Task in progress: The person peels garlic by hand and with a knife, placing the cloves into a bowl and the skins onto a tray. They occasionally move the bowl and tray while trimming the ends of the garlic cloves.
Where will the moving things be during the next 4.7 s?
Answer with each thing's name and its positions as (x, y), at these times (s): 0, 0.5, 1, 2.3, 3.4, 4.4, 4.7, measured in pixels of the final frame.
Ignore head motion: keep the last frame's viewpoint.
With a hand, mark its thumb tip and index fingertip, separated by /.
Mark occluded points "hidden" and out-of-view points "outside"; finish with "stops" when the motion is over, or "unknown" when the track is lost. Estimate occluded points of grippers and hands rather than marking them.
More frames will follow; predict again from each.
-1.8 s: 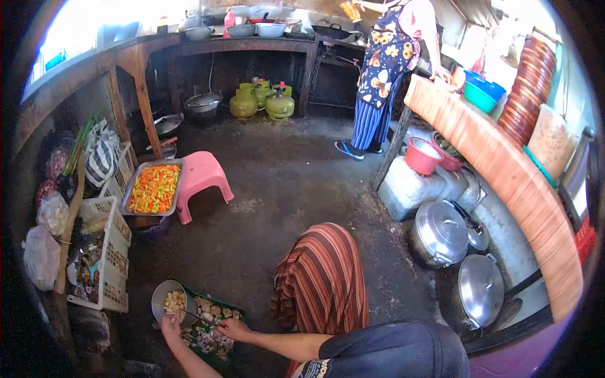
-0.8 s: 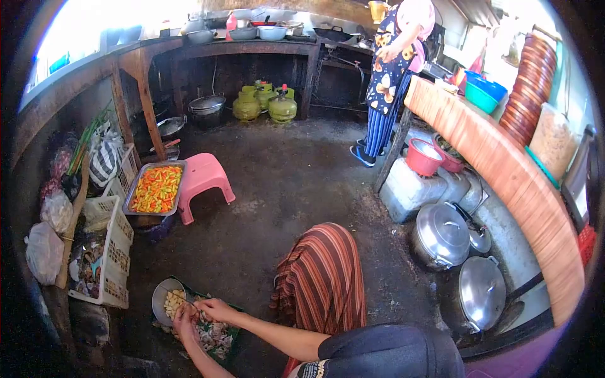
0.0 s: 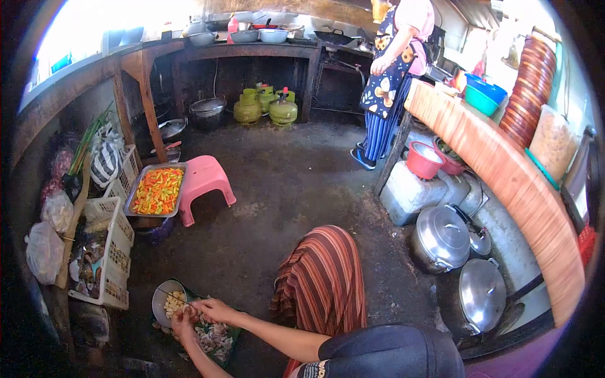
wooden-handled kitchen knife: (186, 303) (190, 305) hidden (174, 298) (195, 305) (188, 324) (186, 324)
garlic clove: (187, 311) (189, 310) hidden (179, 308) (176, 315) (186, 327) (186, 327)
left hand: (186, 307)/(184, 310) (186, 306)/(184, 311) (182, 306)/(181, 305) (182, 306)/(181, 307) (180, 315)/(174, 311) (180, 326)/(180, 324) (183, 324)/(182, 323)
right hand: (195, 303)/(191, 304) (195, 306)/(191, 307) (190, 301)/(190, 309) (185, 301)/(185, 305) (196, 302)/(200, 311) (188, 321)/(189, 325) (188, 322)/(193, 328)

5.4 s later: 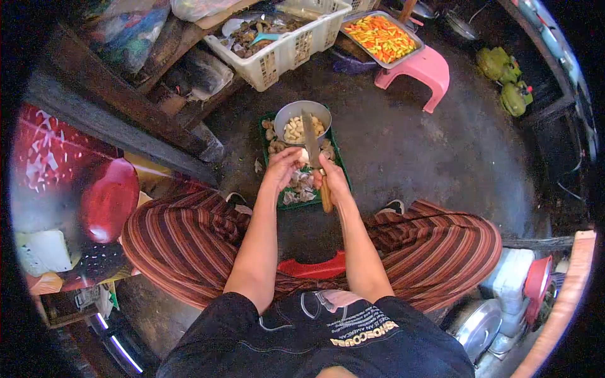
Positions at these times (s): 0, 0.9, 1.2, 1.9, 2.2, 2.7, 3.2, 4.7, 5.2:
wooden-handled kitchen knife: (316, 161) (325, 159) (317, 158) (329, 156) (337, 156) (338, 168) (339, 173) (338, 151) (320, 146)
garlic clove: (303, 156) (309, 153) (308, 153) (311, 153) (300, 140) hidden hidden hidden hidden
left hand: (298, 152)/(302, 149) (306, 151)/(310, 148) (303, 150)/(307, 147) (309, 154)/(312, 146) (296, 139)/(297, 134) (310, 162)/(313, 160) (321, 165)/(317, 154) (312, 154)/(314, 153) (304, 153)/(306, 150)
right hand: (322, 156)/(315, 165) (331, 152)/(325, 166) (325, 154)/(317, 164) (335, 151)/(325, 162) (343, 152)/(333, 164) (337, 175)/(334, 181) (336, 180)/(338, 182) (326, 156)/(324, 156) (324, 156)/(319, 155)

